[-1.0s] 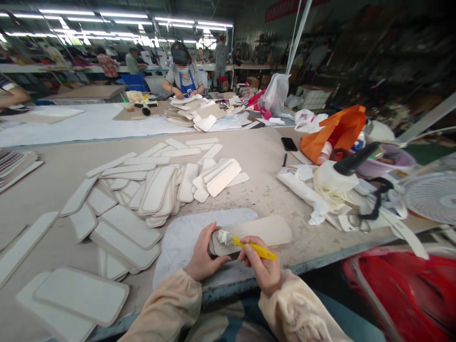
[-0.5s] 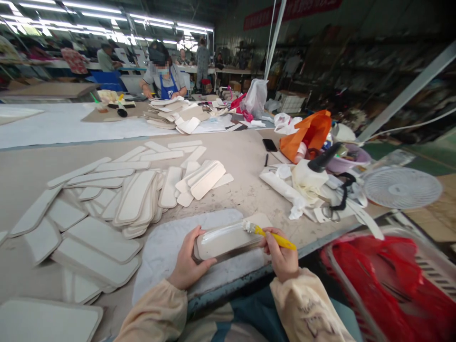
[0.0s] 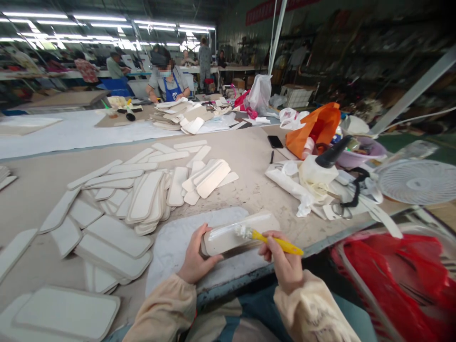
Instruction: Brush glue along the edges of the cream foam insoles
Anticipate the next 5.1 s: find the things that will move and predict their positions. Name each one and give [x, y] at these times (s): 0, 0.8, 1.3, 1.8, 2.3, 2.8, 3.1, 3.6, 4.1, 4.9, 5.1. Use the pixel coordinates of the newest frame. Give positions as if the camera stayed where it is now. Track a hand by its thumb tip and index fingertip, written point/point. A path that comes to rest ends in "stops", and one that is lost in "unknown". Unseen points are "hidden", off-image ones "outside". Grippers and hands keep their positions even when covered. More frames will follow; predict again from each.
yellow glue brush: [269, 240] [294, 234] [273, 248] [250, 252] [317, 207] [326, 213] [321, 212] [308, 212] [299, 216] [279, 214] [278, 214]
cream foam insole: [213, 178] [213, 178] [213, 178] [213, 178] [213, 178] [213, 178] [215, 176] [234, 211] [245, 228] [235, 233] [235, 234]
left hand: [219, 256]/[206, 226] [218, 254]/[206, 226] [217, 254]/[206, 226] [218, 255]/[207, 227] [199, 249]/[202, 230] [210, 194]/[210, 184] [209, 190]/[208, 188] [221, 207]/[220, 208] [222, 228]/[223, 229] [211, 237]/[208, 229] [211, 237]/[209, 231]
right hand: [271, 238]/[265, 235] [291, 230]/[286, 230] [268, 248]/[263, 241] [246, 256]/[239, 252] [318, 205]/[310, 203] [324, 208]/[316, 206] [322, 208]/[313, 206] [304, 211]/[297, 208] [286, 216]/[294, 216] [268, 214]/[273, 214] [267, 215]/[271, 214]

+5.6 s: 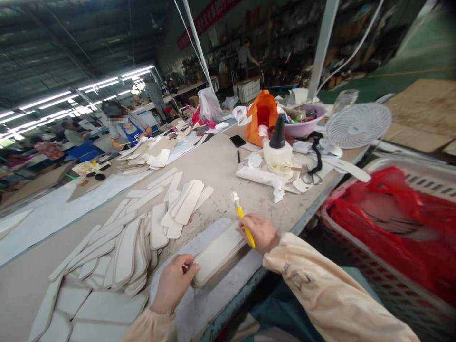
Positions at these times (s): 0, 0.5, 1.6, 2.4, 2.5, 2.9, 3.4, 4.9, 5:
yellow glue brush: [244, 222] [254, 213] [264, 206] [266, 207] [264, 205] [266, 205] [267, 203] [258, 216] [256, 215]
beige oblong backing piece: [222, 257] [224, 254] [223, 242] [223, 243] [222, 246] [224, 249] [230, 254] [241, 278] [235, 278]
cream foam insole: [219, 253] [221, 249] [222, 237] [222, 237] [220, 241] [222, 244] [227, 251] [240, 275] [234, 276]
left hand: [196, 264]/[195, 262] [197, 264]/[194, 264] [190, 249]/[195, 243] [193, 256]/[194, 247] [193, 257]/[196, 248] [196, 263]/[200, 254] [211, 275]/[211, 258] [236, 278]/[239, 276] [228, 278]/[232, 274]
right hand: [240, 230]/[237, 228] [247, 222]/[248, 218] [250, 214]/[262, 207] [252, 213]/[264, 206] [252, 213]/[264, 206] [252, 212]/[264, 207] [254, 212]/[266, 206] [245, 229]/[256, 215] [246, 229]/[256, 215]

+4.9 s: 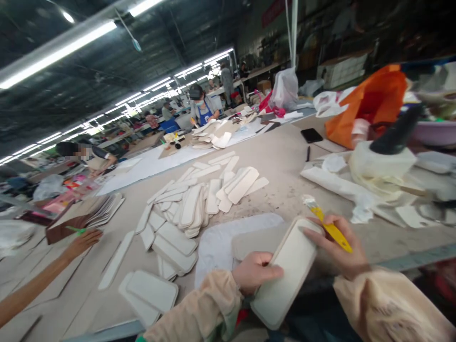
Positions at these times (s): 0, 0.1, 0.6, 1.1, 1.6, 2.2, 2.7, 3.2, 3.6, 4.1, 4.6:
yellow glue brush: [329, 226] [327, 224] [333, 225] [329, 226] [286, 243] [263, 238] [327, 225] [284, 258] [248, 254] [267, 245] [270, 250]
beige oblong backing piece: [288, 276] [281, 273] [174, 223] [172, 239] stops
cream foam insole: [286, 273] [280, 270] [173, 221] [172, 237] stops
left hand: [285, 273]/[285, 273] [277, 268]/[278, 267] [175, 220]/[176, 217] [169, 235]/[162, 236] [249, 264]/[236, 232] [245, 258]/[234, 231] [245, 257]/[235, 232] [245, 258]/[233, 230] stops
right hand: [306, 232]/[324, 224] [308, 233]/[324, 224] [316, 228]/[329, 225] [321, 226]/[324, 225] [289, 239]/[282, 240] [262, 231]/[261, 236] [320, 218]/[320, 224] [278, 256]/[277, 256] [244, 253]/[243, 256] [266, 239]/[265, 244] [265, 244]/[263, 247]

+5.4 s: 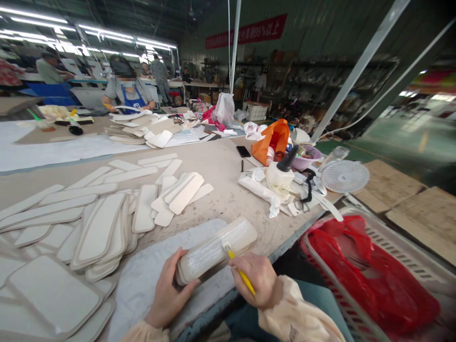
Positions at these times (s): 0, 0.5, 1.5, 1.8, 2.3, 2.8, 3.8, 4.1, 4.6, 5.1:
yellow glue brush: [239, 268] [231, 260] [272, 203] [273, 207] [272, 208] [270, 209] [270, 209] [271, 206] [266, 206] [259, 214]
cream foam insole: [186, 193] [186, 193] [186, 193] [186, 193] [186, 193] [186, 193] [191, 194] [192, 196] [218, 226] [220, 241]
left hand: [195, 276]/[182, 249] [194, 276]/[183, 249] [163, 250]/[167, 241] [170, 212]/[165, 210] [172, 206]/[167, 209] [184, 210]/[182, 201] [177, 204]/[176, 208] [171, 196]/[171, 198] [189, 225]/[191, 226] [194, 248]/[191, 242]
right hand: [237, 269]/[230, 264] [227, 265]/[222, 260] [273, 202]/[267, 201] [273, 206]/[268, 204] [271, 206]/[264, 206] [269, 207]/[264, 207] [269, 208]/[264, 206] [269, 207]/[264, 204] [264, 209]/[260, 207] [247, 220]/[256, 215]

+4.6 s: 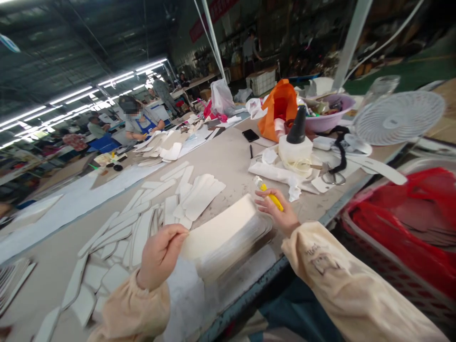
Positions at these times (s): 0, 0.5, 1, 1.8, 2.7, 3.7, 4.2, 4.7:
yellow glue brush: [269, 195] [266, 204] [257, 212] [257, 213] [260, 212] [238, 239] [261, 212] [267, 215]
beige oblong backing piece: [232, 244] [232, 244] [232, 244] [232, 244] [232, 244] [231, 250] [222, 249] [214, 227]
cream foam insole: [219, 227] [233, 238] [230, 243] [230, 245] [230, 247] [228, 247] [221, 246] [211, 224]
left hand: [182, 234]/[187, 234] [206, 250]/[204, 244] [201, 252]/[198, 248] [202, 264]/[200, 260] [203, 264]/[200, 263] [203, 265]/[198, 263] [188, 251]/[182, 248] [170, 219]/[169, 209]
right hand: [266, 199]/[264, 197] [253, 213]/[263, 206] [248, 221]/[253, 216] [249, 223]/[253, 217] [255, 224]/[255, 217] [232, 267]/[235, 248] [253, 226]/[256, 218] [254, 226]/[264, 221]

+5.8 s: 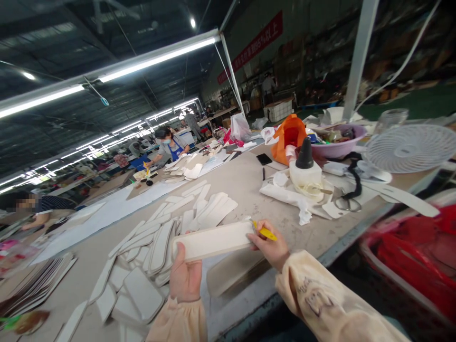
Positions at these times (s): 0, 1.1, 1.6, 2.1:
beige oblong backing piece: [214, 242] [223, 247] [223, 248] [232, 258]
cream foam insole: [214, 239] [222, 245] [222, 246] [230, 255]
right hand: [247, 234]/[257, 231] [252, 233]/[265, 232] [254, 233]/[266, 231] [259, 234]/[267, 231]

